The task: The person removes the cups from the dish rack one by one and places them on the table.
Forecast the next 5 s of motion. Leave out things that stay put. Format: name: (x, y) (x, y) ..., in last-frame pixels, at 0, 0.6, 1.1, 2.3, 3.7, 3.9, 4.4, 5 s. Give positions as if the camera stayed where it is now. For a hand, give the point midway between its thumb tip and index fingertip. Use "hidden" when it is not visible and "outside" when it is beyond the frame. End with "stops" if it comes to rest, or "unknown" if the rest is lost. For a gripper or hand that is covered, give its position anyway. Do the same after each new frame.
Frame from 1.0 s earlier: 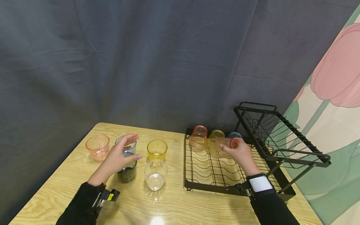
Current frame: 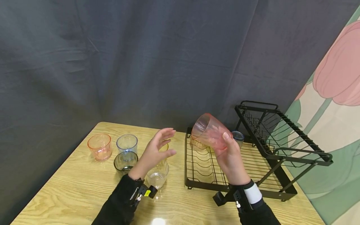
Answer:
pink translucent cup: (211, 133) (193, 140) (186, 148) (153, 147) (93, 155) (96, 157) (103, 162) (106, 163)
left hand: (179, 139) (191, 144) (190, 147) (158, 147) (97, 152) (100, 155) (105, 160) (111, 162)
right hand: (224, 131) (206, 135) (198, 145) (219, 129) (242, 133) (241, 134) (242, 134) (238, 137)

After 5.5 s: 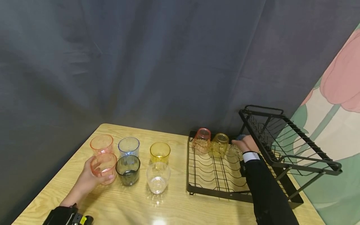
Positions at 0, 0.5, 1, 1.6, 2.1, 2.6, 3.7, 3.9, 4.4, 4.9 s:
blue translucent cup: (236, 147) (238, 143) (234, 145) (211, 153) (195, 156) (190, 164) (171, 178) (169, 188) (166, 204) (164, 210)
left hand: (106, 165) (95, 149) (116, 144) (158, 144) (190, 156) (193, 161) (178, 180) (175, 190) (173, 205) (170, 210)
right hand: (244, 139) (241, 138) (239, 140) (217, 144) (209, 145) (198, 151) (189, 157) (201, 146) (227, 131) (228, 135)

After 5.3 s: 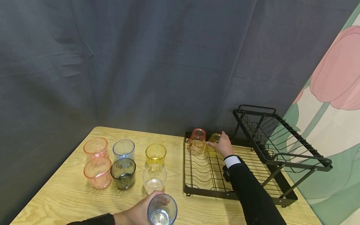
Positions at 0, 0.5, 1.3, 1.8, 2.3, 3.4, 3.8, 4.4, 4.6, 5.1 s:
yellow translucent cup: (213, 145) (213, 145) (213, 145) (211, 150) (211, 145) (182, 160) (175, 163) (170, 164) (166, 166) (161, 171)
left hand: (166, 212) (166, 210) (163, 210) (164, 203) (166, 174) (186, 153) (184, 156) (183, 160) (182, 164) (177, 170)
right hand: (219, 137) (216, 136) (216, 140) (215, 142) (220, 134) (196, 145) (188, 148) (184, 153) (183, 152) (181, 160)

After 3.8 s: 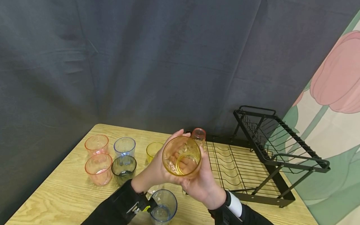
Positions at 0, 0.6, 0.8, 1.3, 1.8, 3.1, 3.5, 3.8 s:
yellow translucent cup: (182, 157) (178, 158) (175, 160) (170, 165) (149, 176) (126, 201) stops
left hand: (187, 154) (186, 158) (185, 161) (180, 167) (155, 178) (131, 201) stops
right hand: (190, 146) (186, 151) (185, 150) (184, 158) (187, 150) (201, 131) (199, 132) (199, 136)

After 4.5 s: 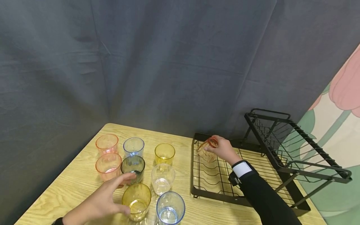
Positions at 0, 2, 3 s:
pink translucent cup: (208, 149) (179, 172) hidden
left hand: (137, 192) (185, 172) unknown
right hand: (212, 142) (185, 159) unknown

